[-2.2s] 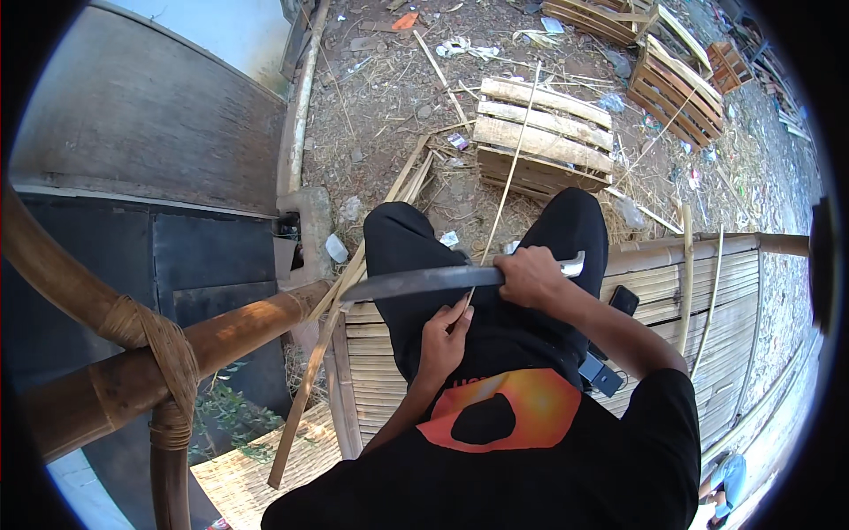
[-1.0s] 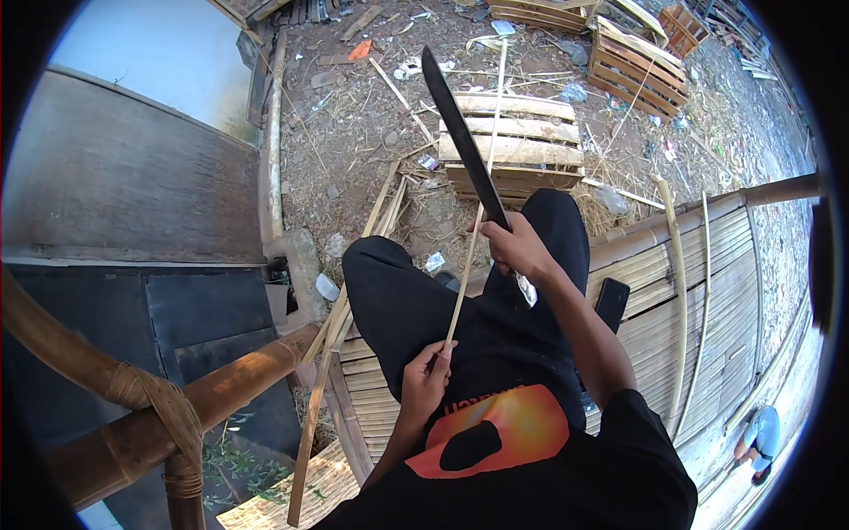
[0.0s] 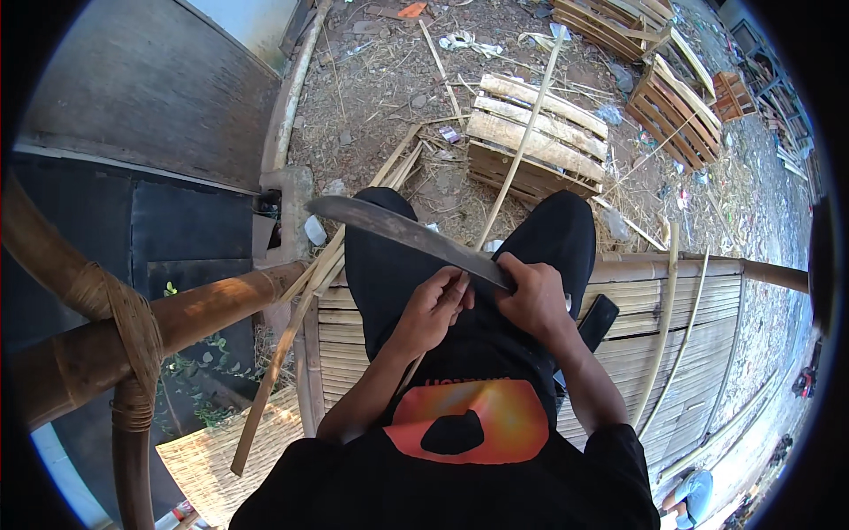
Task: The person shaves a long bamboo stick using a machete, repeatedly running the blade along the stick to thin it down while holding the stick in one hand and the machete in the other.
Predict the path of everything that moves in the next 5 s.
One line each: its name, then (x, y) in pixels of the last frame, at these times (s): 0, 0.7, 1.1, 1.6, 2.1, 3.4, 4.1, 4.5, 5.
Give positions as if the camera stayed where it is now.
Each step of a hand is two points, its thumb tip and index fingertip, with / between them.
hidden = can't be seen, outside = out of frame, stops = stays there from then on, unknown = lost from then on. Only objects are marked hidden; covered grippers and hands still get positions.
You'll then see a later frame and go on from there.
machete with pale handle: (444, 249) (436, 284) (439, 269) (491, 206) (428, 285) (439, 269) (455, 242) (439, 291) (433, 291)
long thin bamboo stick: (488, 225) (481, 218) (466, 215) (469, 228) (465, 229) (466, 234) (463, 230) (477, 224) (474, 229)
left hand: (464, 281)/(474, 283) (454, 290)/(462, 298) (445, 285)/(452, 295) (446, 299)/(455, 293) (437, 292)/(448, 301) (443, 299)/(449, 316) (440, 299)/(446, 309) (446, 300)/(453, 301) (449, 302)/(456, 306)
right hand: (495, 284)/(504, 273) (488, 285)/(489, 275) (488, 272)/(490, 264) (528, 233)/(532, 229) (478, 284)/(481, 277) (490, 271)/(492, 261) (501, 264)/(508, 255) (488, 298)/(494, 284) (483, 298)/(487, 284)

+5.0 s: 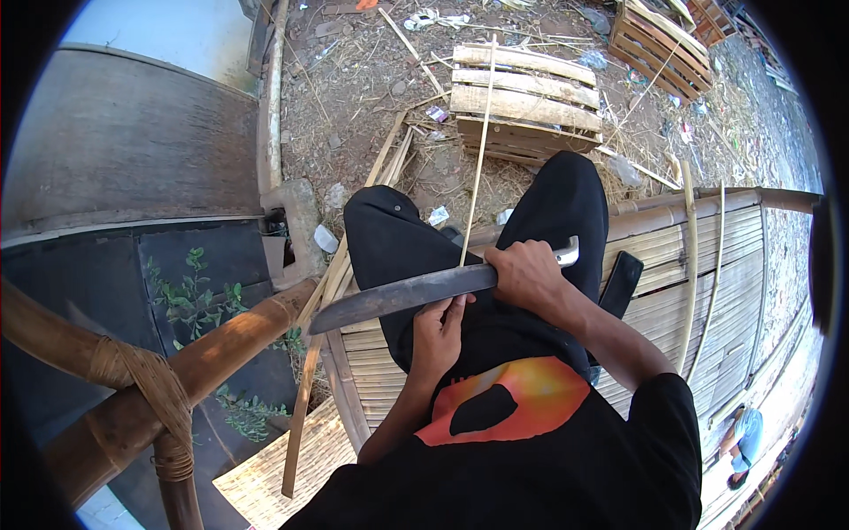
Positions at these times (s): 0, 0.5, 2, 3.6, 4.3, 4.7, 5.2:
machete with pale handle: (444, 284) (472, 215) (458, 236) (459, 164) (434, 281) (462, 187) (458, 220)
long thin bamboo stick: (472, 212) (467, 231) (461, 243) (457, 243) (464, 225) (455, 249) (461, 263)
left hand: (461, 294)/(470, 296) (463, 304)/(462, 279) (455, 309)/(457, 285) (449, 289)/(458, 307) (459, 279)/(460, 292) (451, 286)/(456, 309) (460, 297)/(466, 314)
right hand: (497, 282)/(499, 265) (522, 237)/(528, 228) (511, 240)/(515, 230) (453, 220)/(473, 232) (483, 262)/(486, 248) (508, 213)/(516, 205) (510, 228)/(519, 216)

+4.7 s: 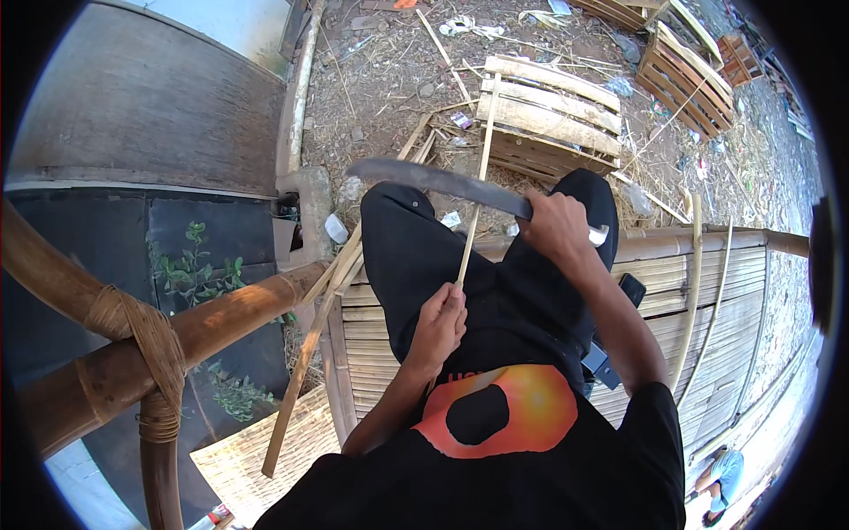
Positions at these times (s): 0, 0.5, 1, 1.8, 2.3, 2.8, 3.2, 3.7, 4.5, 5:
machete with pale handle: (480, 191) (473, 223) (469, 278) (501, 179) (480, 213) (459, 274) (487, 212) (515, 167) (504, 193) (531, 152)
long thin bamboo stick: (468, 249) (472, 264) (482, 264) (472, 283) (461, 267) (474, 254) (466, 263) (472, 283) (477, 294) (486, 269)
left hand: (460, 284)/(462, 307) (467, 297)/(470, 314) (470, 296)/(473, 312) (467, 299)/(468, 314) (461, 286)/(467, 273) (469, 289)/(471, 284) (464, 291)/(465, 278) (468, 305)/(470, 291) (472, 312)/(475, 302) (469, 311)/(474, 301)
right hand: (522, 222)/(530, 215) (522, 236)/(531, 225) (517, 269)/(521, 256) (531, 217)/(542, 213) (524, 248)/(531, 233) (509, 270)/(511, 258) (528, 246)/(537, 233) (549, 208)/(560, 204) (541, 221)/(551, 216) (507, 206)/(522, 221)

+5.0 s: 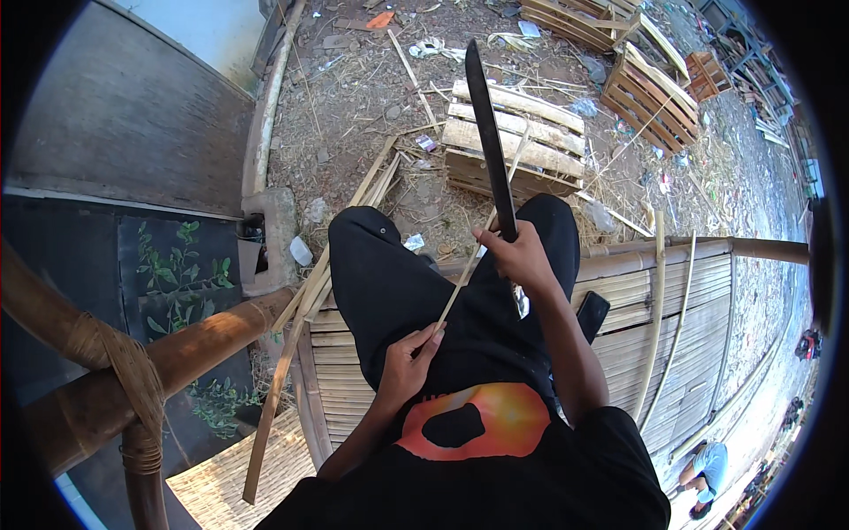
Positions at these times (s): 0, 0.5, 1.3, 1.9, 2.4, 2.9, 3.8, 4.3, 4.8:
machete with pale handle: (499, 182) (425, 275) (448, 265) (448, 268) (457, 244) (467, 225) (482, 215) (500, 205) (518, 152)
long thin bamboo stick: (454, 294) (445, 317) (435, 316) (431, 317) (429, 314) (435, 321) (433, 326) (441, 313) (419, 299)
left hand: (438, 335)/(442, 324) (451, 306)/(456, 317) (441, 314)/(445, 319) (438, 314)/(441, 322) (435, 311)/(440, 318) (445, 313)/(449, 317) (440, 311)/(442, 311) (442, 316)/(443, 312) (423, 294)/(428, 289)
right hand: (475, 233)/(489, 248) (466, 318)/(471, 301) (496, 273)/(499, 260) (495, 267)/(499, 257) (502, 251)/(507, 241) (511, 241)/(516, 233) (522, 228)/(527, 222) (531, 224)/(537, 222) (542, 214)/(553, 211)

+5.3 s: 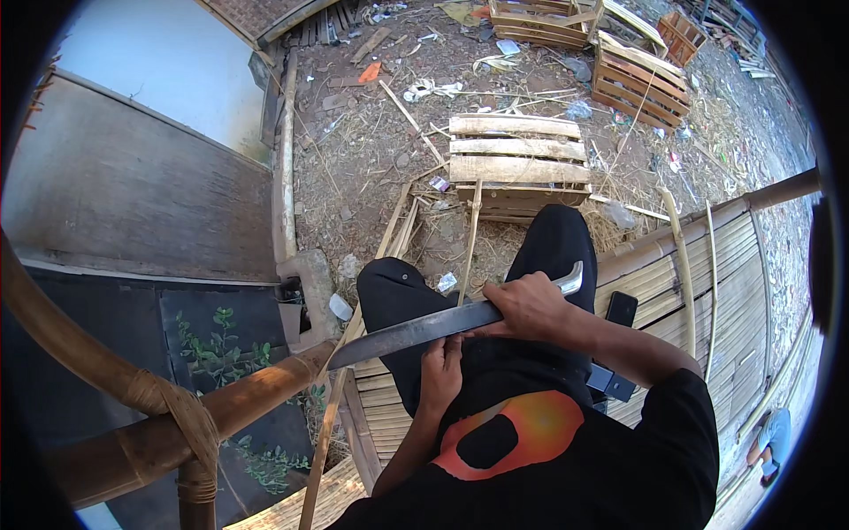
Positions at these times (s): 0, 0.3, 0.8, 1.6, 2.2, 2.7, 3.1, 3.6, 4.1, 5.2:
machete with pale handle: (458, 319) (469, 252) (480, 238) (489, 233) (481, 233) (479, 216) (485, 206) (463, 266) (502, 173) (570, 207)
long thin bamboo stick: (454, 334) (450, 330) (456, 337) (468, 335) (462, 333) (466, 337) (465, 336) (464, 337) (466, 343) (487, 369)
left hand: (458, 332)/(464, 334) (457, 330)/(462, 334) (463, 338)/(464, 343) (473, 345)/(472, 348) (461, 335)/(468, 347) (467, 337)/(470, 349) (468, 336)/(472, 349) (466, 339)/(469, 353) (470, 343)/(471, 358) (537, 359)/(542, 326)
right hand: (478, 334)/(504, 299) (493, 276)/(529, 257) (499, 258)/(534, 247) (503, 243)/(539, 243) (519, 256)/(547, 252) (498, 248)/(535, 234) (503, 230)/(537, 224) (490, 271)/(522, 251) (530, 209)/(546, 235) (537, 265)/(551, 282)

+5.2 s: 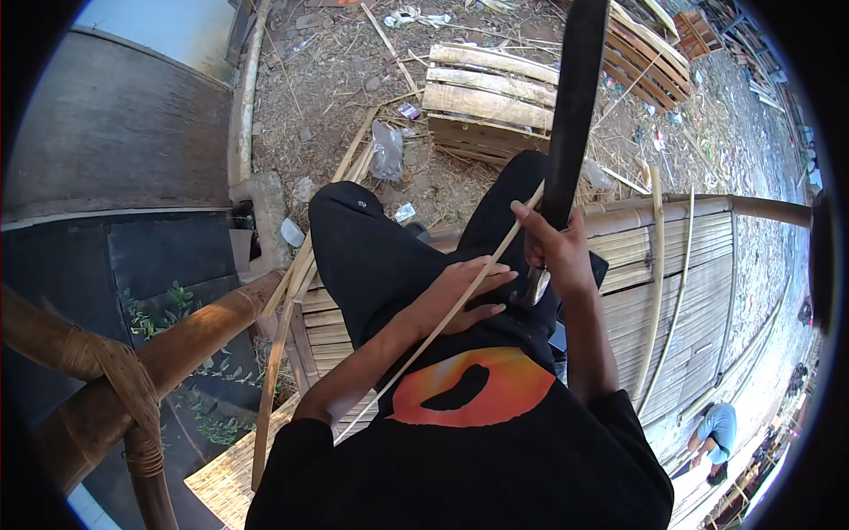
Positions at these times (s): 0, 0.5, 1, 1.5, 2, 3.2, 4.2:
machete with pale handle: (566, 152) (650, 246) (621, 223) (614, 234) (610, 223) (579, 217) (571, 146)
long thin bamboo stick: (448, 318) (478, 344) (467, 345) (457, 349) (450, 353) (437, 360) (460, 290)
left hand: (501, 310)/(509, 275) (405, 214)/(395, 191) (457, 250)/(449, 243) (409, 249)/(393, 223) (350, 248)/(339, 221) (384, 337)/(359, 307) (410, 376)/(397, 372)
right hand: (518, 209)/(531, 230) (603, 261)/(606, 282) (574, 250)/(582, 264) (568, 257)/(575, 267) (562, 254)/(571, 267) (541, 242)/(550, 253) (546, 134)/(540, 142)

